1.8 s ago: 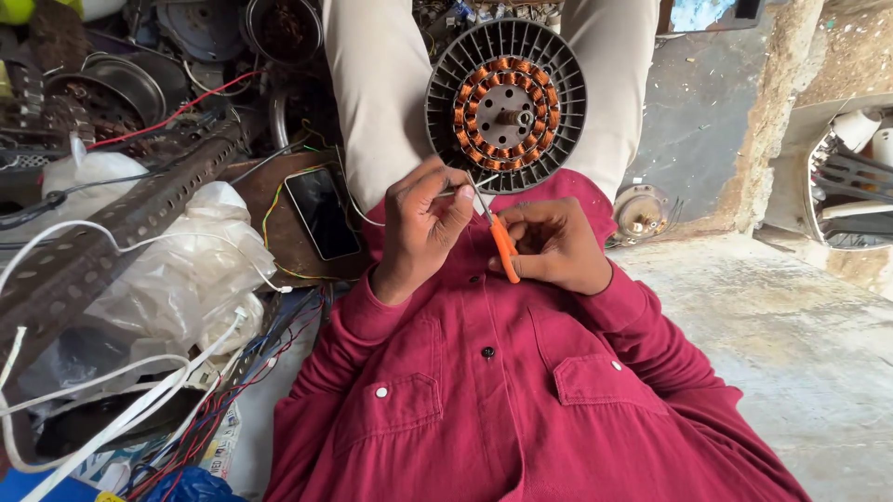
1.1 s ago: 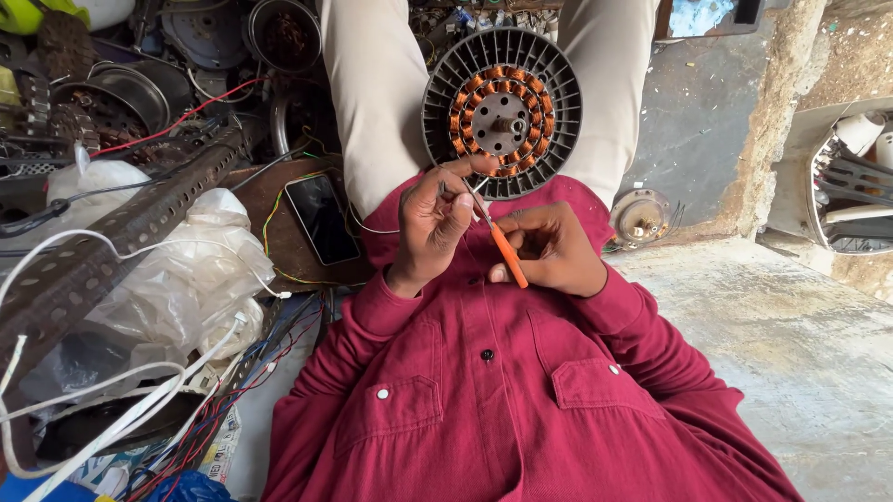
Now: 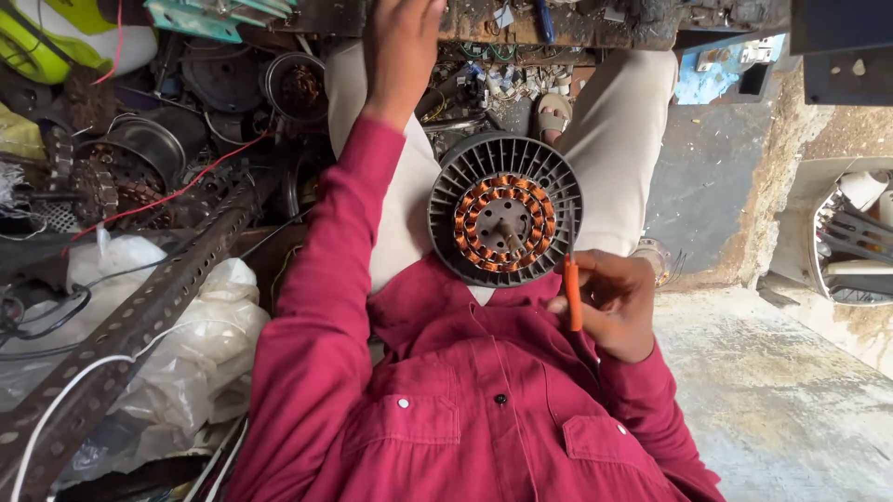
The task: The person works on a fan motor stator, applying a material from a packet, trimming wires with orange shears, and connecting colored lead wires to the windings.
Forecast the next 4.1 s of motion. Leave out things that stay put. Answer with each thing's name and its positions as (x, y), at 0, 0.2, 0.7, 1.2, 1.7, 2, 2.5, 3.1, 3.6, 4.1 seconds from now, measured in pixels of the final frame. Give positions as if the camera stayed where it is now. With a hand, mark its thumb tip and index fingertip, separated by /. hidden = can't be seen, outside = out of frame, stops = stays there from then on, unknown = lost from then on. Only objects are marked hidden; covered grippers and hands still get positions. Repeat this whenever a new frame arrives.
orange-handled scissors: (572, 289) (556, 299) (614, 70) outside outside stops
thin white insulation sleeve: hidden hidden (357, 236) (261, 194) (79, 114) (271, 168) (504, 162) hidden hidden hidden
left hand: (430, 9)/outside (440, 127)/(439, 142) (301, 207)/(309, 204) (374, 204)/(377, 196) (142, 161)/(193, 167) (255, 191)/(289, 189) (471, 131)/(475, 115) (401, 73)/(397, 63) (409, 51)/(402, 35) outside
right hand: (551, 305)/(559, 270) (530, 311)/(543, 271) (597, 94)/(630, 73) outside (532, 135)/(539, 101) (384, 227)/(360, 196) (529, 116)/(491, 82) outside outside outside

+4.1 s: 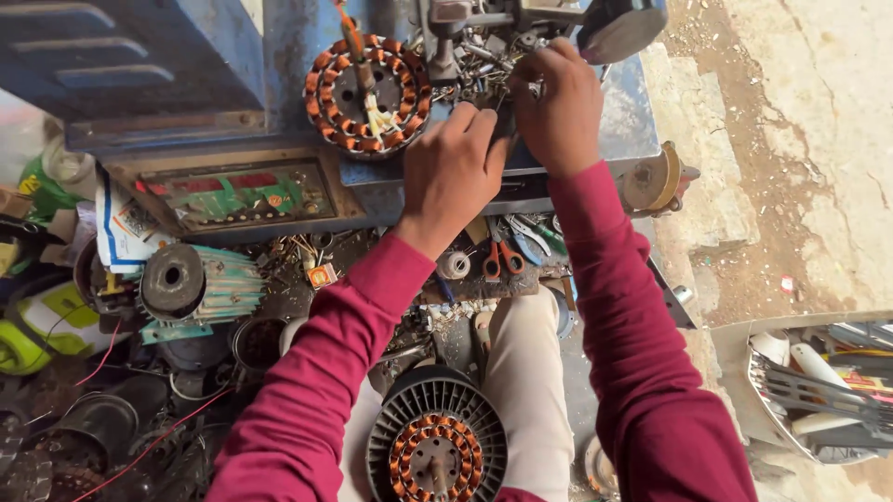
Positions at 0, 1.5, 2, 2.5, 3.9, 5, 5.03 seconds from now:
left hand: (505, 141)/(489, 128) (458, 104)/(460, 115) (461, 97)/(461, 106) (466, 122)/(466, 121) (475, 115)/(475, 98) (356, 304)/(347, 298) (351, 303)/(344, 299)
right hand: (520, 76)/(524, 73) (526, 95)/(528, 86) (523, 92)/(515, 90) (527, 83)/(523, 78) (536, 74)/(537, 63) (386, 294)/(382, 291) (386, 293)/(382, 291)

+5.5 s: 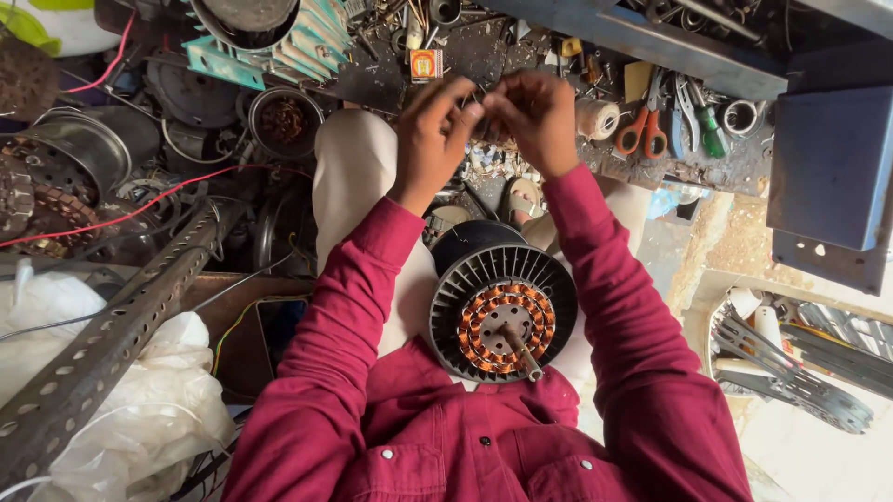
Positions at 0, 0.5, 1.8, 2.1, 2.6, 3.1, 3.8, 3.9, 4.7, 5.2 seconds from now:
orange-handled scissors: (645, 127) (645, 127) (544, 246) (575, 270) (604, 341) (584, 325) (577, 328) stops
copper-wound fan stator: (505, 328) (505, 328) (505, 328) (505, 328) (505, 328) (505, 328) (529, 330) (525, 318) (535, 340) (533, 346)
short thin dark wire: (480, 95) (490, 150) (519, 194) (535, 238) (536, 333) (537, 423) (595, 400) (585, 390) (582, 366) (581, 368)
left hand: (478, 106)/(469, 92) (489, 157)/(487, 161) (520, 205)/(490, 169) (526, 238)/(494, 201) (511, 389)/(502, 347) (531, 432)/(517, 421) (556, 388)/(553, 377) (553, 368)/(553, 364) (557, 366)/(569, 360) (557, 368)/(565, 362)
right hand: (488, 97)/(491, 99) (593, 160)/(592, 153) (552, 268)/(547, 234) (572, 292)/(574, 258) (606, 363)/(627, 356) (582, 380)/(589, 372) (601, 399)/(608, 389) (598, 388)/(603, 382) (595, 372)/(599, 366) (591, 375)/(598, 367)

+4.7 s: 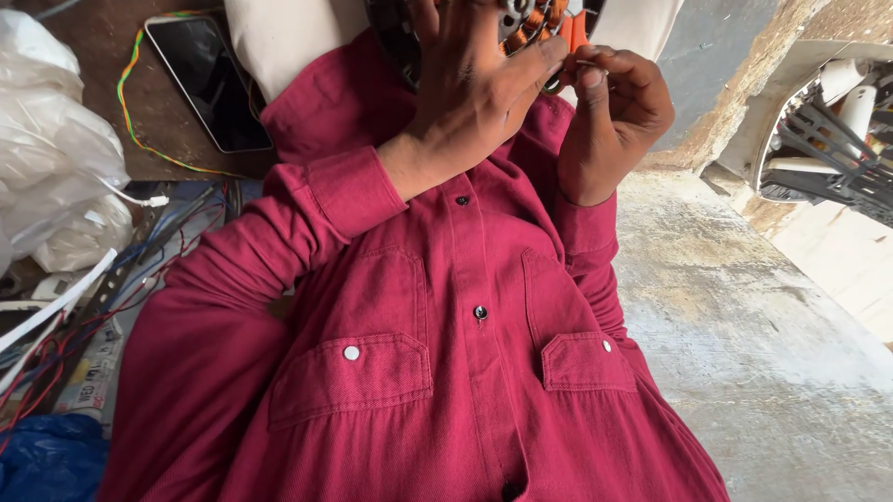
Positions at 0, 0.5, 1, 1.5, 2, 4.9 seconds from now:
copper-wound fan stator: (513, 17) (510, 23) (510, 21) (508, 10) outside outside
short thin dark wire: (576, 63) (575, 67) (569, 64) (545, 59) hidden hidden
left hand: (541, 57)/(559, 35) (540, 57)/(553, 41) (532, 63)/(542, 33) (513, 61)/(509, 41) outside unknown
right hand: (593, 68)/(601, 61) (587, 75)/(598, 64) (573, 68)/(582, 59) (556, 62)/(567, 57) (558, 61)/(568, 52) outside

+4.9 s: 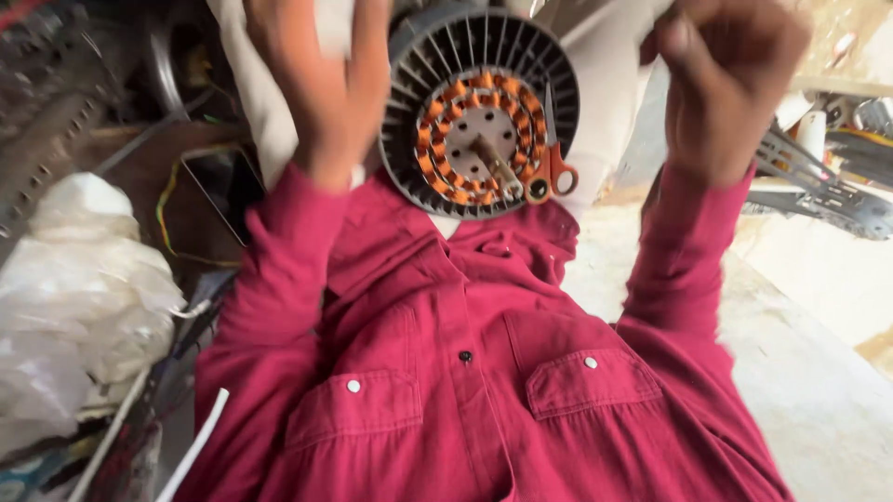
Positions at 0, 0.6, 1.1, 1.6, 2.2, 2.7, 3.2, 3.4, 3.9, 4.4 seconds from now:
orange-handled scissors: (551, 158) (551, 158) (551, 158) (551, 158) (551, 158) (551, 158) (551, 158) (551, 158) (566, 146) (585, 186)
copper-wound fan stator: (480, 139) (491, 121) (506, 122) (494, 123) (496, 130) (500, 128) (503, 131) (504, 129) (501, 125) (489, 118)
short thin dark wire: hidden (564, 210) (563, 198) (557, 186) (552, 181) (545, 178) (521, 175) (524, 179) hidden hidden
right hand: (667, 26)/(682, 19) (568, 216)/(574, 210) (570, 205)/(578, 198) (568, 191)/(574, 185) (562, 186)/(571, 179) (545, 183)/(554, 178) (522, 181)/(530, 174) (526, 186)/(536, 175) (565, 168)/(578, 150) (570, 195)/(586, 165)

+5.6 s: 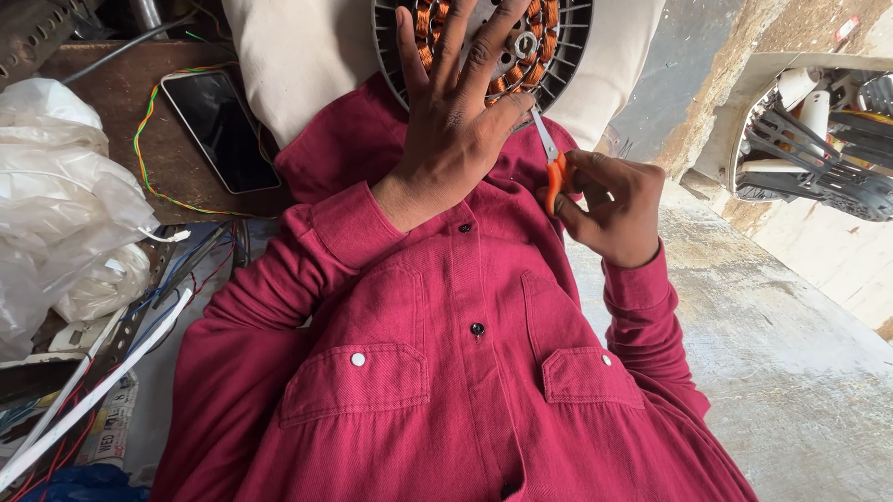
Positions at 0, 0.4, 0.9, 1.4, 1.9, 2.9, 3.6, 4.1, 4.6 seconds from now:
orange-handled scissors: (554, 167) (553, 168) (564, 168) (580, 73) stops
copper-wound fan stator: (487, 36) (488, 37) (487, 36) (497, 39) (506, 46) (513, 38) (508, 42) (503, 39) (486, 36)
left hand: (518, 104)/(508, 115) (519, 103)/(506, 118) (517, 107)/(508, 109) (516, 109)/(517, 104) (520, 114)/(514, 105) (512, 106)/(511, 112) (526, 102)/(524, 104) (525, 97)/(504, 103) (531, 85)/(525, 91)
right hand: (559, 191)/(565, 159) (558, 193)/(562, 156) (566, 180)/(570, 153) (572, 86)/(594, 79) (579, 93)/(579, 86) (527, 116)/(540, 99) outside outside (595, 75)/(601, 60)

